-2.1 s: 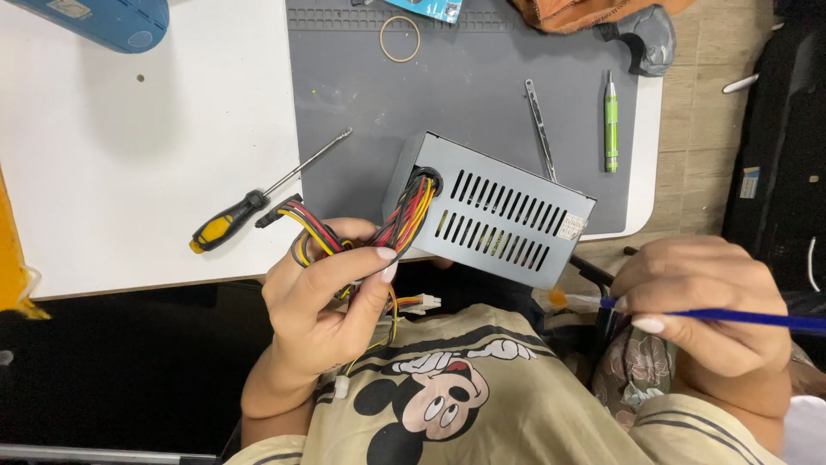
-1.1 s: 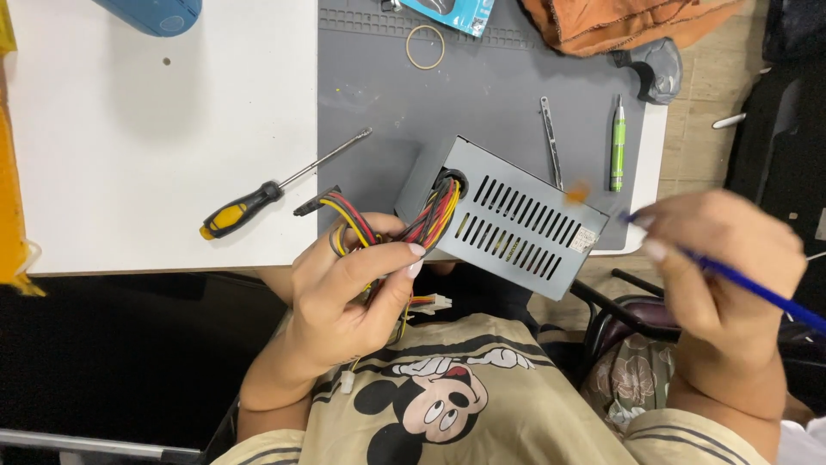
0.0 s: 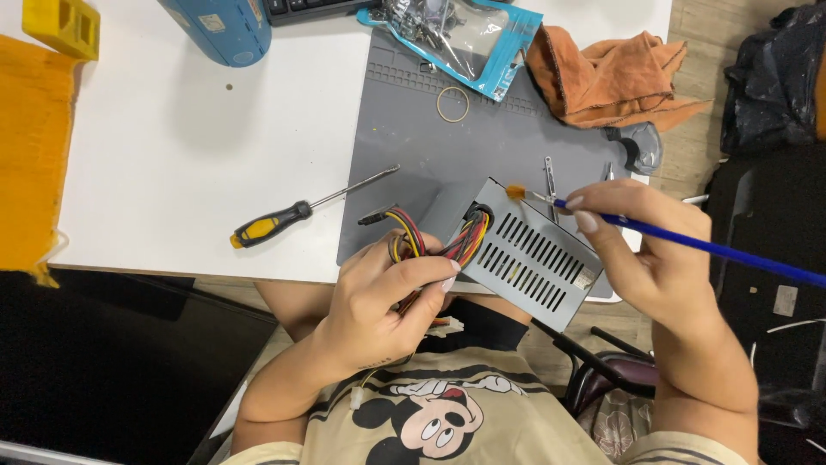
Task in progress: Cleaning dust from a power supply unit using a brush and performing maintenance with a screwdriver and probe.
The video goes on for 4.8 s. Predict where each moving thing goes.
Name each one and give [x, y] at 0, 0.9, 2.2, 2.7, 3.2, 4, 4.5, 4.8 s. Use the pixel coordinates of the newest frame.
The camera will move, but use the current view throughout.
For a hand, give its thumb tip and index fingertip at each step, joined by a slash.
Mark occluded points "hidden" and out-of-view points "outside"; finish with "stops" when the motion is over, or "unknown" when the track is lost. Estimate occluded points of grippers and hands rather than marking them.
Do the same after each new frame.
grey power supply unit with cables: [516, 252] [522, 249] [524, 242] [539, 261] [544, 263] [559, 215] [541, 203] [533, 220]
blue-handled paintbrush: [671, 238] [679, 264] [635, 354] [677, 365] [633, 313] [675, 199] [666, 208] [672, 231]
left hand: [437, 272]/[448, 266] [444, 275]/[453, 269] [450, 272]/[460, 264] [444, 288]/[443, 254] [459, 296]/[420, 229] [452, 191]/[402, 70] [438, 235]/[454, 126] [459, 270]/[466, 166]
right hand: [590, 219]/[586, 214] [596, 242]/[581, 231] [557, 319]/[559, 306] [624, 348]/[627, 342] [550, 329]/[622, 304] [601, 235]/[668, 192] [593, 245]/[664, 191] [600, 291]/[656, 233]

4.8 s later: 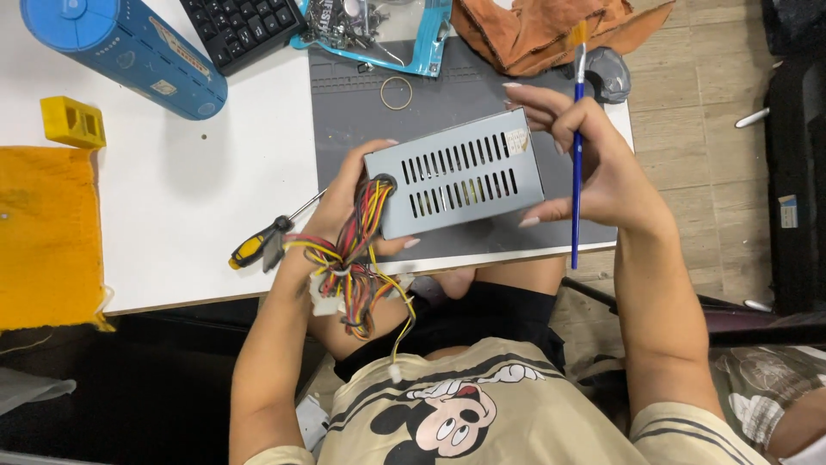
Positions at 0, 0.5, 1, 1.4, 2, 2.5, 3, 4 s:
grey power supply unit with cables: [454, 174] [402, 199] [426, 222] [465, 239] [475, 227] [486, 220] [442, 224] [435, 213]
blue-handled paintbrush: [577, 145] [571, 232] [568, 243] [590, 235] [607, 215] [583, 181] [549, 183] [560, 214]
left hand: [412, 241]/[391, 144] [364, 264]/[329, 185] [380, 286]/[346, 207] [396, 322]/[392, 278] [418, 294]/[359, 268] [400, 319]/[395, 227] [413, 289]/[402, 245] [418, 270]/[397, 234]
right hand: [529, 224]/[564, 152] [537, 236]/[526, 195] [541, 237]/[527, 186] [572, 208]/[537, 178] [548, 199]/[515, 176] [548, 203]/[509, 144] [502, 208]/[491, 131] [525, 185]/[516, 175]

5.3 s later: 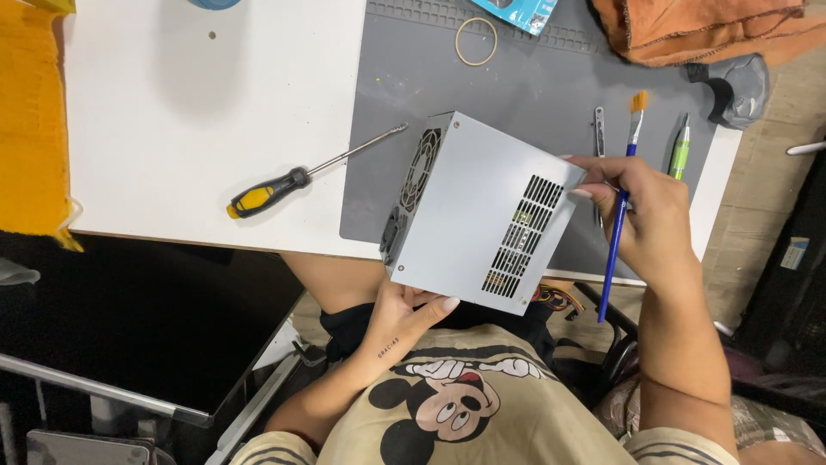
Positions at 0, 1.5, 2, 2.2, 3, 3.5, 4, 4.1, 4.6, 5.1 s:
blue-handled paintbrush: [621, 207] [632, 151] stops
thin metal probe: [600, 152] [630, 154] [692, 156] [701, 130] [673, 115] [669, 127] [663, 95] [664, 88] [658, 87] [657, 83]
left hand: [454, 300]/[456, 274] [471, 309]/[471, 322] [362, 226]/[368, 262] [382, 209]/[383, 245] [390, 199]/[388, 235] stops
right hand: [586, 182]/[593, 180] [624, 190]/[632, 186] [647, 174]/[654, 167] [662, 169]/[659, 167] [640, 183]/[663, 180] [660, 191]/[654, 184] [661, 164]/[667, 164] [664, 158]/[665, 160] [668, 152]/[664, 159] [665, 145]/[658, 151]

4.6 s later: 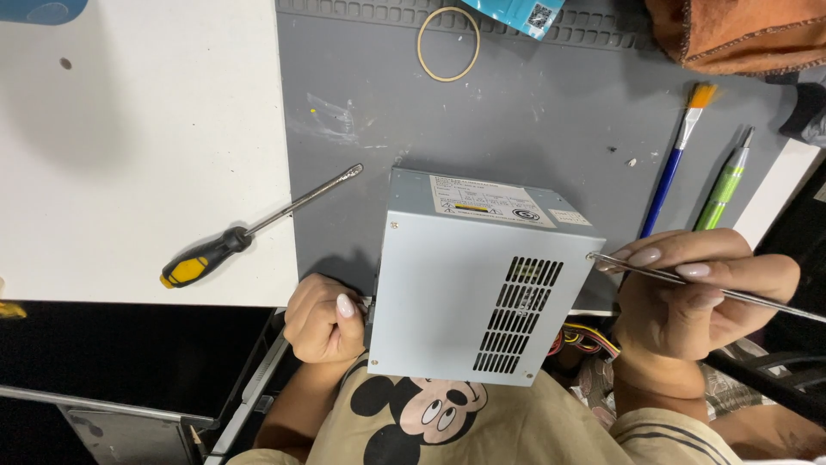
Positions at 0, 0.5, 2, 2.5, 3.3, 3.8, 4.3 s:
thin metal probe: [716, 288] [716, 272] [735, 259] [732, 253] [744, 269] [743, 273] [731, 261]
left hand: [343, 297]/[352, 321] [343, 297]/[354, 319] [342, 297]/[355, 320] [341, 296]/[354, 321] [341, 297]/[355, 323] [343, 304]/[354, 327] [337, 326]/[344, 344]
right hand: [712, 295]/[705, 274] [710, 272]/[698, 260] [707, 263]/[686, 254] [690, 264]/[681, 252] [705, 266]/[693, 257] [705, 272]/[695, 259] [710, 254]/[702, 242]

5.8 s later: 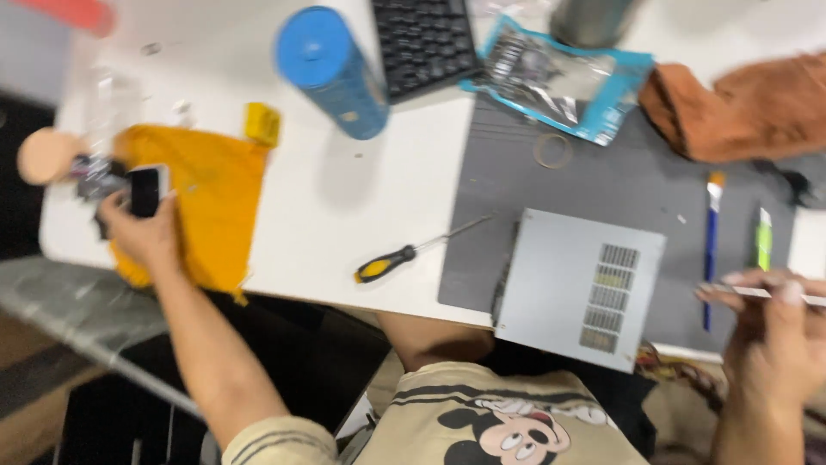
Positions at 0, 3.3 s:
smartphone in white case: [147, 196] [136, 219]
left hand: [171, 193]/[123, 190] [472, 331]/[479, 298]
right hand: [781, 292]/[779, 286] [622, 240]/[626, 219]

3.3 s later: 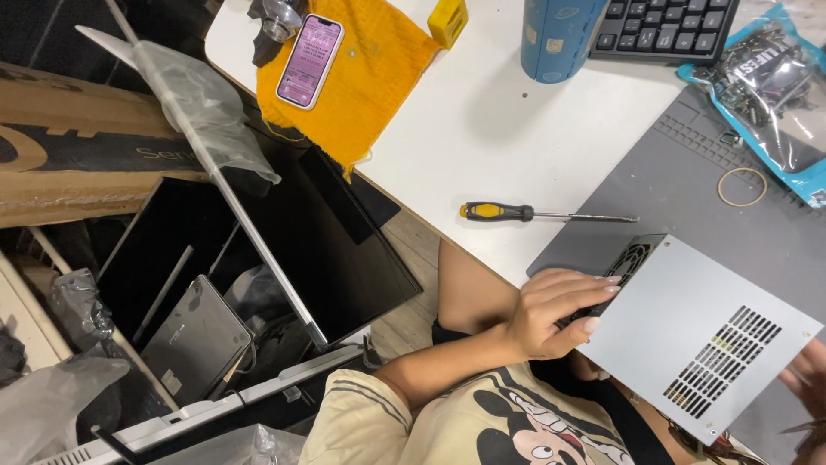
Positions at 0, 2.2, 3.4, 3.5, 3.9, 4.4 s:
green precision screwdriver: hidden outside [741, 245] [716, 229] [673, 205] [643, 206]
left hand: [594, 319]/[612, 292] [608, 341]/[611, 315] [615, 310]/[635, 280] [609, 303]/[631, 276] [602, 296]/[624, 270] [598, 299]/[621, 270]
right hand: [782, 316]/[798, 297] outside [818, 242]/[751, 281] [770, 216]/[716, 262] [711, 190]/[694, 246] [674, 194]/[675, 253]

